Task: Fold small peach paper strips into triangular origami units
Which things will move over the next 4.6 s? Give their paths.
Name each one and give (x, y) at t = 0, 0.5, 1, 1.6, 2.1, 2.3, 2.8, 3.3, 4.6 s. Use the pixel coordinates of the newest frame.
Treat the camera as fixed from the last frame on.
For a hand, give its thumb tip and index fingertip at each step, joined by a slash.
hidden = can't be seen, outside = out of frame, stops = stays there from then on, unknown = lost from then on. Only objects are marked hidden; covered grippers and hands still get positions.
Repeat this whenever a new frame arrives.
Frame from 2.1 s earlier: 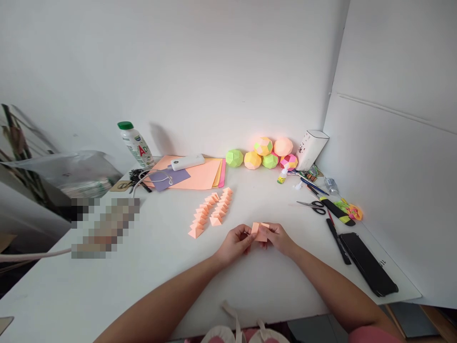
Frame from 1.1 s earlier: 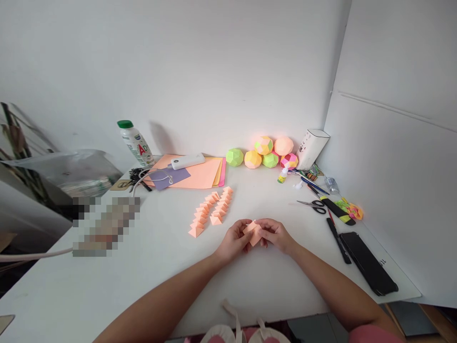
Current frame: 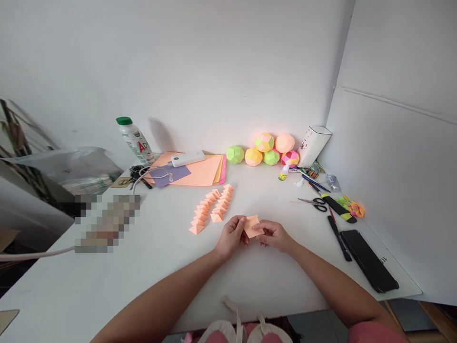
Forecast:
left hand: (260, 215)/(262, 221) (262, 217)/(265, 222) (268, 223)/(269, 231) (271, 226)/(270, 230) (272, 226)/(270, 231) (272, 227)/(269, 232) (271, 224)/(269, 228) (272, 227)/(268, 234) (272, 228)/(268, 234)
right hand: (272, 236)/(267, 228) (273, 231)/(270, 234) (274, 226)/(273, 228) (272, 225)/(273, 228) (272, 225)/(273, 228) (272, 225)/(273, 228) (274, 221)/(274, 221) (272, 225)/(270, 228) (272, 227)/(270, 229)

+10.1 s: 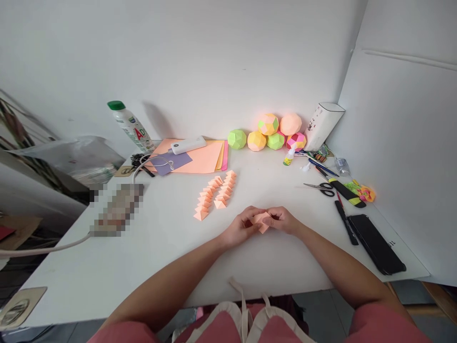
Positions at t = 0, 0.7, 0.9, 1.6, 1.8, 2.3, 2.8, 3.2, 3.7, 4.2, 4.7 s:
right hand: (279, 218)/(283, 223) (278, 217)/(274, 218) (279, 215)/(281, 216) stops

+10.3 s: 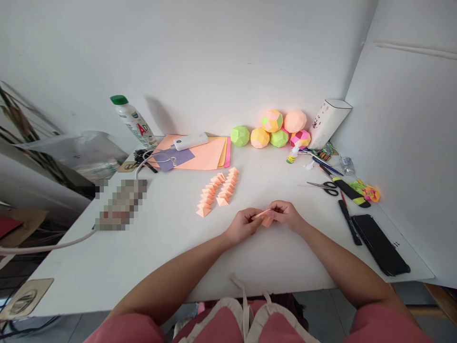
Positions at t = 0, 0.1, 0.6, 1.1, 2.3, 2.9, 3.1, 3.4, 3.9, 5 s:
left hand: (280, 213)/(281, 217) (280, 213)/(281, 217) (280, 213)/(282, 217) (279, 214)/(281, 216) (279, 211)/(273, 214) (280, 211)/(274, 213) (280, 211)/(273, 214) stops
right hand: (282, 210)/(283, 212) (282, 210)/(283, 212) (282, 210)/(283, 213) (282, 211)/(283, 213) (281, 213)/(276, 214) (280, 214)/(275, 212) (280, 214)/(274, 212) (279, 214)/(273, 212) (281, 212)/(276, 211) (279, 216)/(277, 216)

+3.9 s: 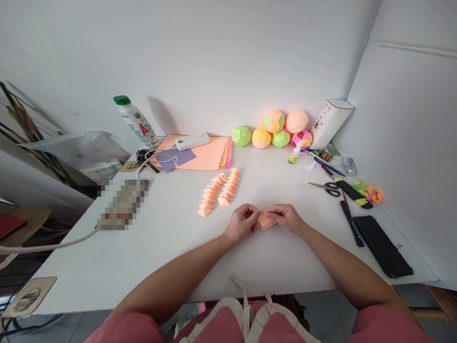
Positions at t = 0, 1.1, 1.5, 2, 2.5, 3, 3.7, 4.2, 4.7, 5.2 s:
left hand: (276, 207)/(271, 213) (277, 216)/(272, 217) (270, 208)/(266, 211) (278, 215)/(275, 217) (274, 209)/(269, 212) (273, 204)/(270, 210) (272, 204)/(267, 203) (275, 210)/(272, 206) (276, 214)/(277, 202) (278, 214)/(278, 205)
right hand: (282, 212)/(277, 211) (281, 216)/(278, 216) (282, 213)/(280, 214) (281, 215)/(281, 217) (288, 209)/(290, 211) (283, 210)/(284, 214) (284, 209)/(280, 207) (283, 212)/(281, 206) (282, 213)/(285, 217) (283, 212)/(287, 217)

